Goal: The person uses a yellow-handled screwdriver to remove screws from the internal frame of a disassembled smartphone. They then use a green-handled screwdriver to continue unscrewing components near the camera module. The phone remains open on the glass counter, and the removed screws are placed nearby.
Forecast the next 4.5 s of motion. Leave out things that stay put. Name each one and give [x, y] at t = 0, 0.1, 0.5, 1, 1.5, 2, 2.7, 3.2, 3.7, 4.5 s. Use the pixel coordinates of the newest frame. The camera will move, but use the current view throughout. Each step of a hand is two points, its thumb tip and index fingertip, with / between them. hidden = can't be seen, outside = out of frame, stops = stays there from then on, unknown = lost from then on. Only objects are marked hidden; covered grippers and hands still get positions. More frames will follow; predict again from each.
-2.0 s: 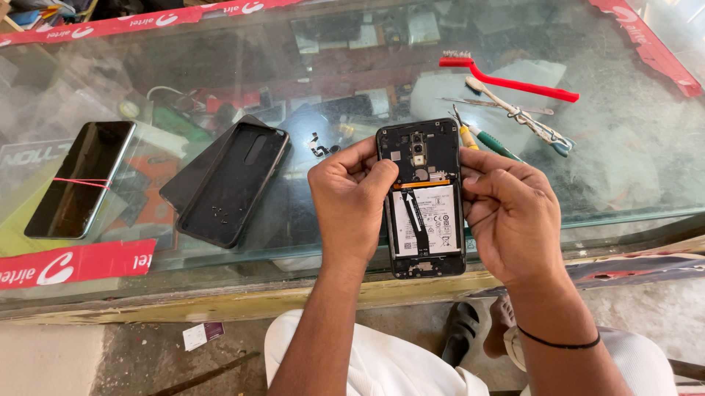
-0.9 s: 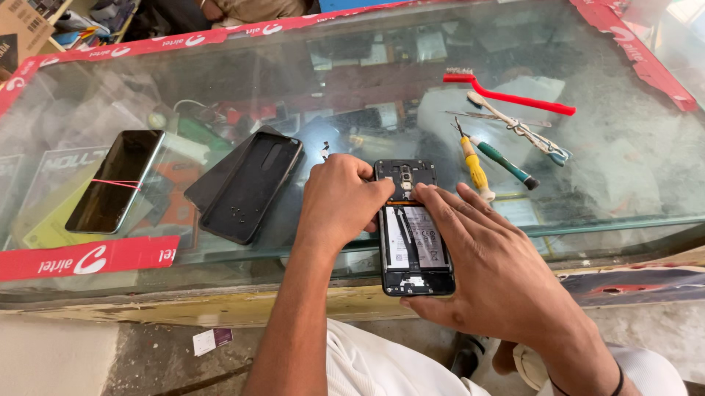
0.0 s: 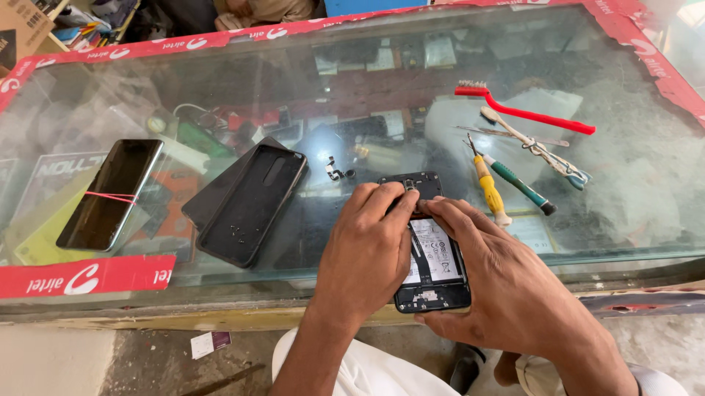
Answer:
opened smartphone with exposed battery: [425, 240] [426, 240] [432, 238] [443, 235] stops
yellow-handled screwdriver: [487, 183] [487, 183] [487, 183] [494, 174] [427, 144] [410, 154] [504, 179] [487, 183] stops
green-handled screwdriver: [510, 177] [510, 177] [510, 177] [510, 177] [510, 177] [510, 177] [510, 177] [508, 173] [391, 155] [392, 150]
left hand: [405, 228]/[412, 194] [408, 229]/[414, 192] [412, 227]/[415, 193] [428, 237]/[420, 195] [425, 235]/[420, 194] stops
right hand: [427, 319]/[436, 202] [428, 319]/[440, 204] [468, 242]/[484, 197] [501, 190]/[511, 165] [437, 158]/[431, 134] [416, 161]/[405, 143] [501, 190]/[520, 180] [530, 182]/[538, 172] [433, 158]/[413, 141] [434, 151]/[419, 135]

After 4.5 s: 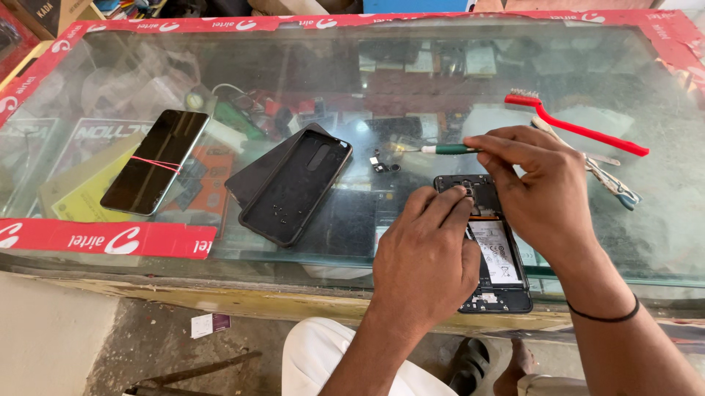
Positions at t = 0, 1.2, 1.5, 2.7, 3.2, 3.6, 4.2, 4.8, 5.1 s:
opened smartphone with exposed battery: [485, 242] [496, 247] stops
green-handled screwdriver: [452, 148] [560, 192] stops
left hand: [463, 238]/[465, 202] [488, 229]/[481, 191] stops
right hand: [485, 156]/[472, 138] [604, 207]/[599, 189] [602, 210]/[599, 192] [604, 213]/[598, 198] [605, 211]/[602, 190] stops

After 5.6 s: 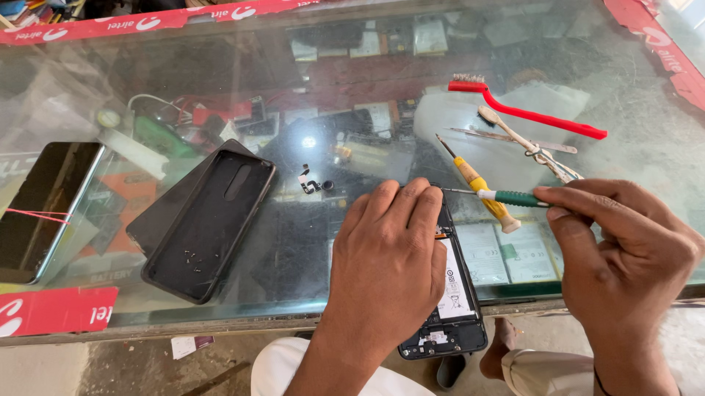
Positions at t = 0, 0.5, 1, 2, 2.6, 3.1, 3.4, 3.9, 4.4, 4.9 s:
green-handled screwdriver: [510, 198] [530, 205] [539, 206] [502, 239] [492, 266] stops
left hand: [430, 235]/[429, 189] [432, 227]/[435, 184] [432, 226]/[433, 185] [428, 224]/[427, 189] stops
right hand: [560, 208]/[554, 181] [559, 205]/[552, 181] [558, 202]/[560, 189] [491, 237]/[500, 238] [505, 213]/[512, 183] [499, 211]/[503, 183] [503, 208]/[508, 177] [456, 193]/[450, 176] [461, 200]/[451, 183] [452, 195]/[451, 180]

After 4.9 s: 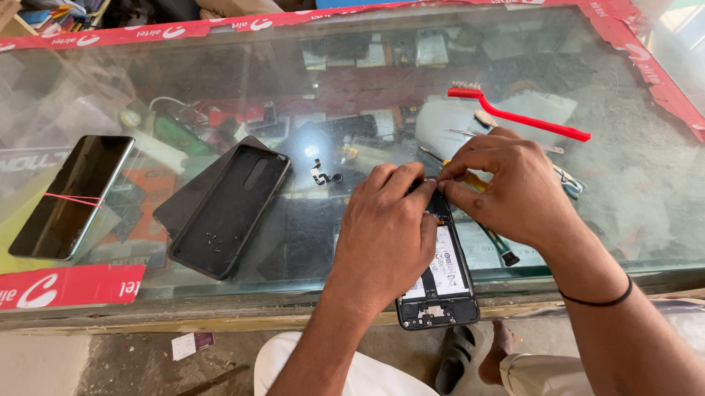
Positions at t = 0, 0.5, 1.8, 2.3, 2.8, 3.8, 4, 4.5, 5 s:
right hand: [450, 190]/[449, 177] [451, 177]/[454, 171] [453, 185]/[449, 177] [458, 181]/[448, 173] [465, 191]/[451, 178] [467, 187]/[452, 176] [469, 179]/[458, 171] [528, 173]/[530, 166] [501, 230]/[521, 224]

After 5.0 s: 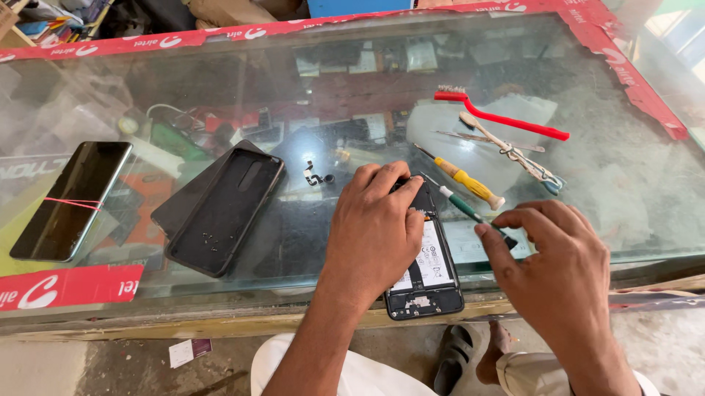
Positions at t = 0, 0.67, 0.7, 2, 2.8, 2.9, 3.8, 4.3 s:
green-handled screwdriver: [468, 210] [508, 194] [507, 194] [495, 195] [492, 196] [492, 195] [476, 189] [451, 150]
right hand: [486, 225]/[506, 219] [536, 196]/[530, 187] [535, 196]/[529, 187] [526, 196]/[524, 188] [521, 198]/[519, 190] [521, 198]/[519, 190] [512, 181]/[511, 172] [482, 119]/[484, 116]

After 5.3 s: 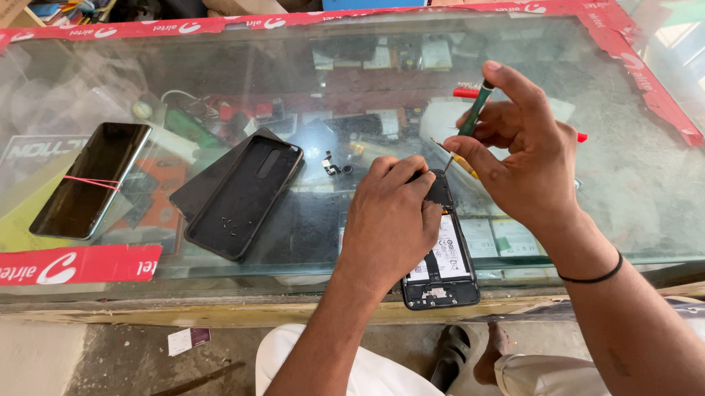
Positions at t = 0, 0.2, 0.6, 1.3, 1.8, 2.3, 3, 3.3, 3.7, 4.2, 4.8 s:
yellow-handled screwdriver: [467, 166] [467, 166] [467, 166] [467, 166] [467, 166] [467, 166] [467, 166] [467, 166] [513, 144] [517, 124] [507, 133]
green-handled screwdriver: [469, 123] [474, 123] [464, 129] [469, 128] [478, 128] [472, 129] [479, 202] stops
left hand: [428, 204]/[430, 178] [430, 203]/[429, 177] [430, 206]/[429, 178] [430, 204]/[430, 178] [430, 204]/[430, 178] [429, 205]/[429, 180] [421, 200]/[429, 177] [412, 202]/[424, 180] stops
right hand: [451, 146]/[497, 74] [454, 144]/[503, 83] [443, 157]/[487, 86] [445, 160]/[497, 81] [449, 153]/[503, 83] [461, 152]/[504, 94] [507, 242]/[477, 211] [500, 196]/[514, 171] [523, 156]/[534, 147] [515, 121]/[543, 73] [487, 146]/[546, 82]

